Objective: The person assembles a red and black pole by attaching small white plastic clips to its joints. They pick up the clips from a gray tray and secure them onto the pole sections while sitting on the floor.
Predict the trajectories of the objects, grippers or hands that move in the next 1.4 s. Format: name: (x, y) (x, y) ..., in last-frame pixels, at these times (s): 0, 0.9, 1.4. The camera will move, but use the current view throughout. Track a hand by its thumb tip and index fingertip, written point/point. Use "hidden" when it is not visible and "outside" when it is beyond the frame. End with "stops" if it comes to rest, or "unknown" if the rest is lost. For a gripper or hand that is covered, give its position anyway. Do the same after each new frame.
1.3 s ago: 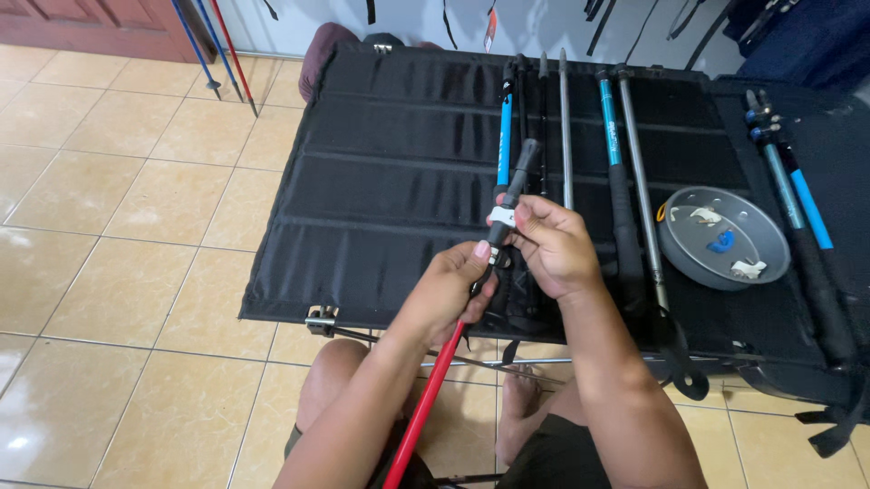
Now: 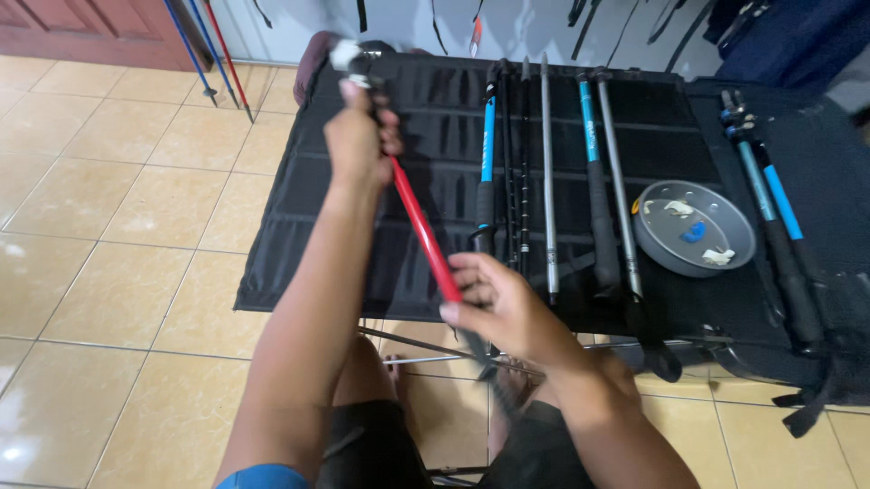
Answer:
red and black trekking pole: (420, 225) (548, 158) (849, 155)
left hand: (348, 81)/(383, 100) (545, 184)/(537, 169) (475, 220)/(460, 200)
right hand: (444, 315)/(446, 265) (641, 323)/(643, 260) (864, 282)/outside

